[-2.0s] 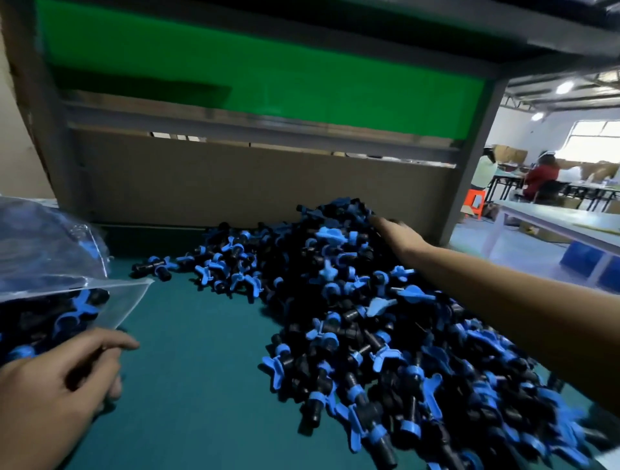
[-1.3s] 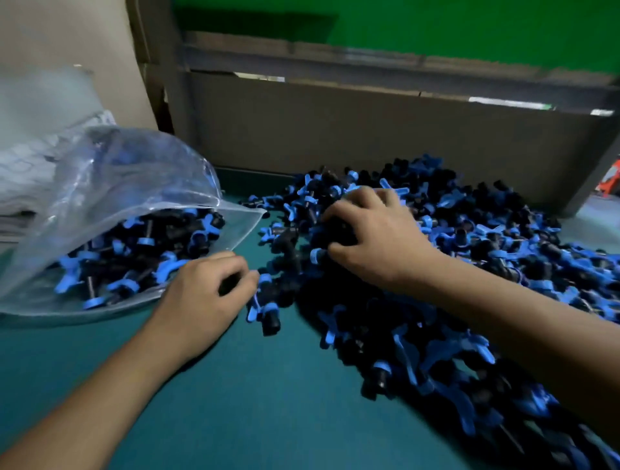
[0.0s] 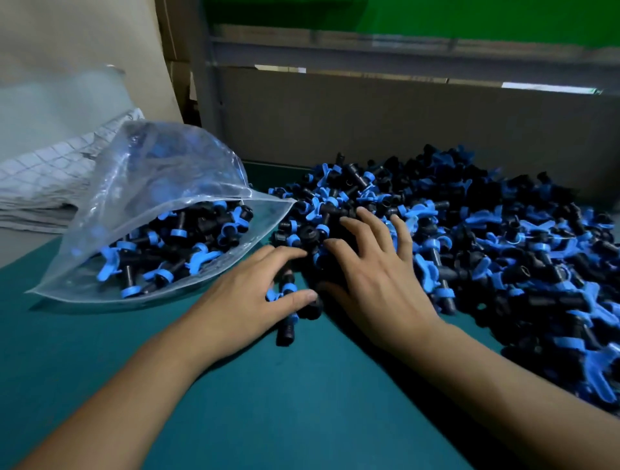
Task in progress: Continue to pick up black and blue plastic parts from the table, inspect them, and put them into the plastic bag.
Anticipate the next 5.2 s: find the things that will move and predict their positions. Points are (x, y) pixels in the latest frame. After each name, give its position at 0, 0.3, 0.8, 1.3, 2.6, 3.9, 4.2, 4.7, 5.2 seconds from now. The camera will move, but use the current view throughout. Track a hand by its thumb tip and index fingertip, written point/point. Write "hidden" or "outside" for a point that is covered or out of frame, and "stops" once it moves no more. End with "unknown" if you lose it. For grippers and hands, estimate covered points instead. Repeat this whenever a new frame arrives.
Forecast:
black and blue plastic valve: (289, 302) (291, 322) (327, 281) (325, 277) (220, 205) hidden hidden hidden hidden
black and blue plastic valve: hidden hidden hidden hidden hidden (320, 263) (343, 278) (330, 266) (330, 267)
left hand: (316, 294)/(310, 258) (301, 279)/(305, 283) (312, 273)/(313, 266) (302, 273)/(300, 272) (197, 191)/(188, 187) (313, 266)/(321, 242) (322, 267)/(333, 253) (315, 263)/(311, 266) (298, 291)/(297, 262)
right hand: (318, 285)/(332, 251) (314, 330)/(304, 283) (342, 281)/(345, 277) (363, 271)/(355, 276) (333, 287)/(328, 293) (327, 294)/(334, 265) (327, 292)/(334, 248) (354, 267)/(362, 268) (353, 278)/(355, 272)

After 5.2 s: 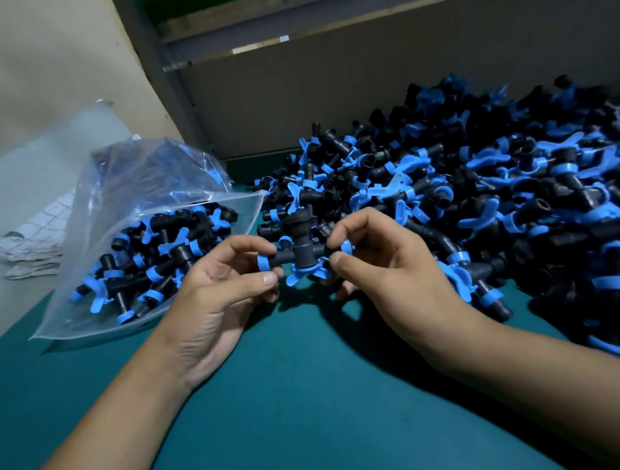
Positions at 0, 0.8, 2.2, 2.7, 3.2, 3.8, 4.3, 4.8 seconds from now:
black and blue plastic valve: (305, 253) (173, 247) hidden hidden hidden hidden hidden hidden
black and blue plastic valve: hidden hidden (292, 260) (288, 252) (153, 252) hidden hidden hidden
black and blue plastic valve: hidden hidden hidden hidden (304, 262) (320, 272) (290, 287) (298, 289)
left hand: (274, 287)/(269, 255) (134, 246)/(126, 254) (265, 254)/(261, 263) (257, 268)/(255, 263) (119, 223)/(109, 248) (152, 233)/(158, 244) (271, 308)/(295, 272) (284, 302)/(286, 287)
right hand: (333, 259)/(334, 252) (297, 286)/(301, 294) (321, 247)/(331, 269) (319, 264)/(324, 250) (309, 277)/(316, 296) (318, 296)/(319, 256) (307, 314)/(310, 284) (323, 269)/(324, 273)

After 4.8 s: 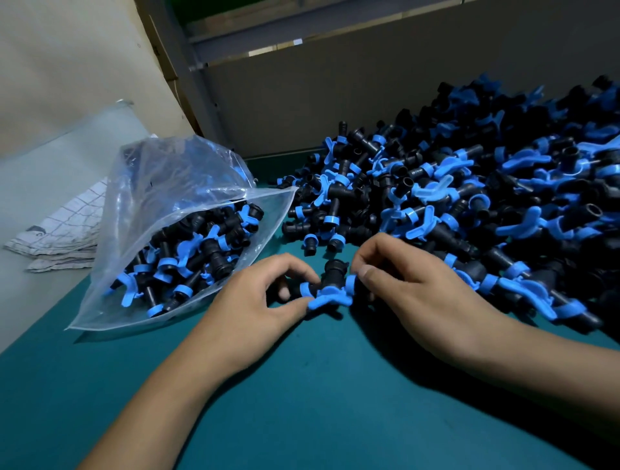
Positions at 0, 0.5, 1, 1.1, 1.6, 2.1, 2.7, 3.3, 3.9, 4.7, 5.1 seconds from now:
black and blue plastic valve: (330, 288) (329, 265) (325, 264) (311, 265) (212, 238) hidden hidden hidden hidden hidden hidden
black and blue plastic valve: hidden hidden hidden hidden hidden (387, 274) (349, 304) (322, 258) (320, 259) (156, 217) hidden
black and blue plastic valve: hidden hidden hidden hidden hidden hidden hidden hidden hidden (372, 274) (329, 293)
left hand: (315, 301)/(317, 285) (299, 258)/(294, 274) (293, 267)/(292, 266) (276, 256)/(271, 264) (197, 234)/(186, 233) (198, 232)/(204, 215) (319, 304)/(332, 294) (300, 252)/(294, 274) (288, 247)/(283, 280) (141, 228)/(148, 245) (137, 227)/(136, 226)
right hand: (357, 268)/(358, 272) (366, 246)/(367, 265) (355, 258)/(364, 262) (348, 270)/(351, 268) (378, 254)/(387, 224) (366, 283)/(379, 226) (323, 351)/(331, 221) (359, 246)/(365, 264) (362, 255)/(362, 253) (364, 302)/(374, 271) (332, 305)/(340, 284)

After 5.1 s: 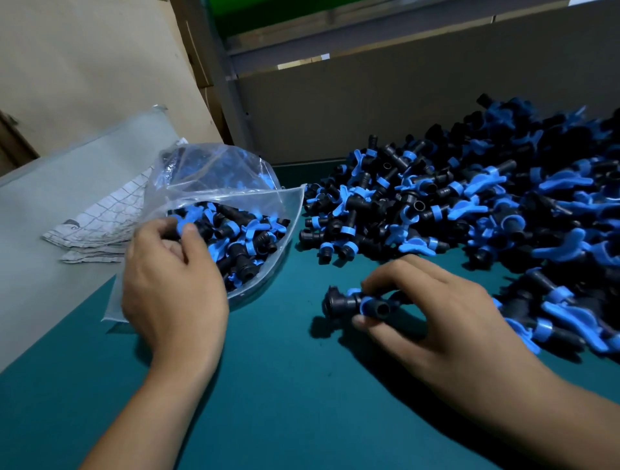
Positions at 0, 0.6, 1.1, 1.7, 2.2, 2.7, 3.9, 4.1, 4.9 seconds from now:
black and blue plastic valve: (358, 305) (379, 300) (361, 288) (354, 271) (361, 268) (205, 205) hidden hidden hidden
left hand: (177, 229)/(175, 228) (362, 284)/(365, 276) (344, 273)/(358, 272) (323, 254)/(330, 264) (327, 266)/(331, 261) (155, 182)/(158, 204) (214, 223)/(194, 203) (285, 248)/(290, 248) (358, 299)/(343, 292)
right hand: (361, 318)/(370, 298) (397, 266)/(387, 273) (393, 282)/(388, 272) (404, 259)/(392, 278) (399, 269)/(398, 266) (379, 292)/(377, 282) (397, 302)/(380, 244) (383, 309)/(376, 289) (371, 320)/(346, 290)

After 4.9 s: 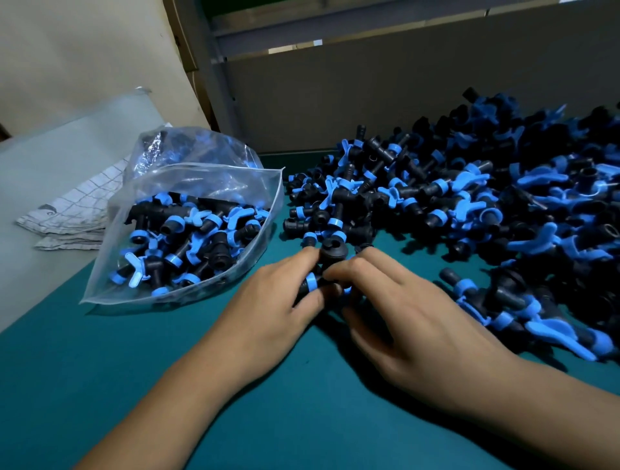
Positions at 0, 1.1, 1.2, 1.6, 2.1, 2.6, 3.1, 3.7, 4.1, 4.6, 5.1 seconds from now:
black and blue plastic valve: (330, 269) (333, 260) (332, 265) (204, 199) (175, 193) hidden hidden hidden hidden hidden hidden
black and blue plastic valve: hidden hidden hidden (357, 274) (329, 288) (331, 297) (334, 279) (342, 269) (339, 273) (340, 252) (306, 245)
left hand: (338, 288)/(323, 281) (304, 242)/(305, 250) (299, 238)/(303, 259) (165, 185)/(157, 195) (167, 202)/(151, 189) (162, 204)/(153, 183) (334, 289)/(340, 241) (326, 284)/(325, 275) (335, 287)/(326, 278) (308, 276)/(308, 260) (274, 232)/(273, 228)
right hand: (349, 308)/(325, 279) (364, 264)/(370, 265) (363, 262)/(372, 276) (363, 283)/(367, 262) (334, 306)/(353, 285) (330, 332)/(354, 302) (364, 271)/(366, 275) (373, 251)/(373, 268) (348, 285)/(357, 282) (374, 271)/(378, 253) (369, 258)/(371, 257)

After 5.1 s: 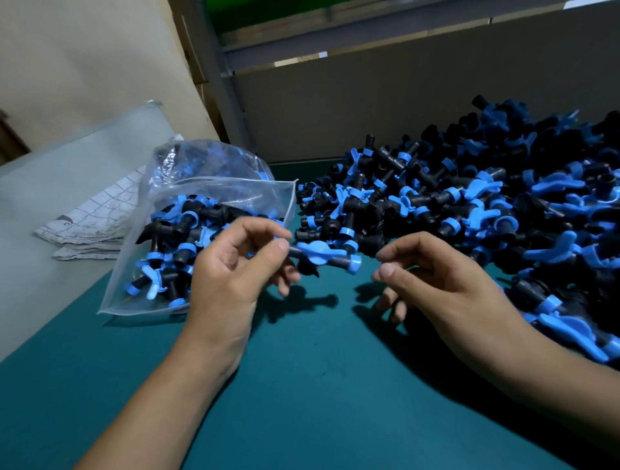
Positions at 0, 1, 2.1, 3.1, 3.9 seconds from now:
black and blue plastic valve: hidden hidden (370, 272) (374, 265) (355, 260)
left hand: (287, 243)/(285, 239) (186, 225)/(189, 229) (314, 289)/(325, 295) (343, 286)/(343, 267) (315, 262)/(309, 249)
right hand: (382, 267)/(383, 266) (417, 252)/(431, 224) (380, 298)/(398, 258) (378, 277)/(391, 255) (388, 263)/(390, 267)

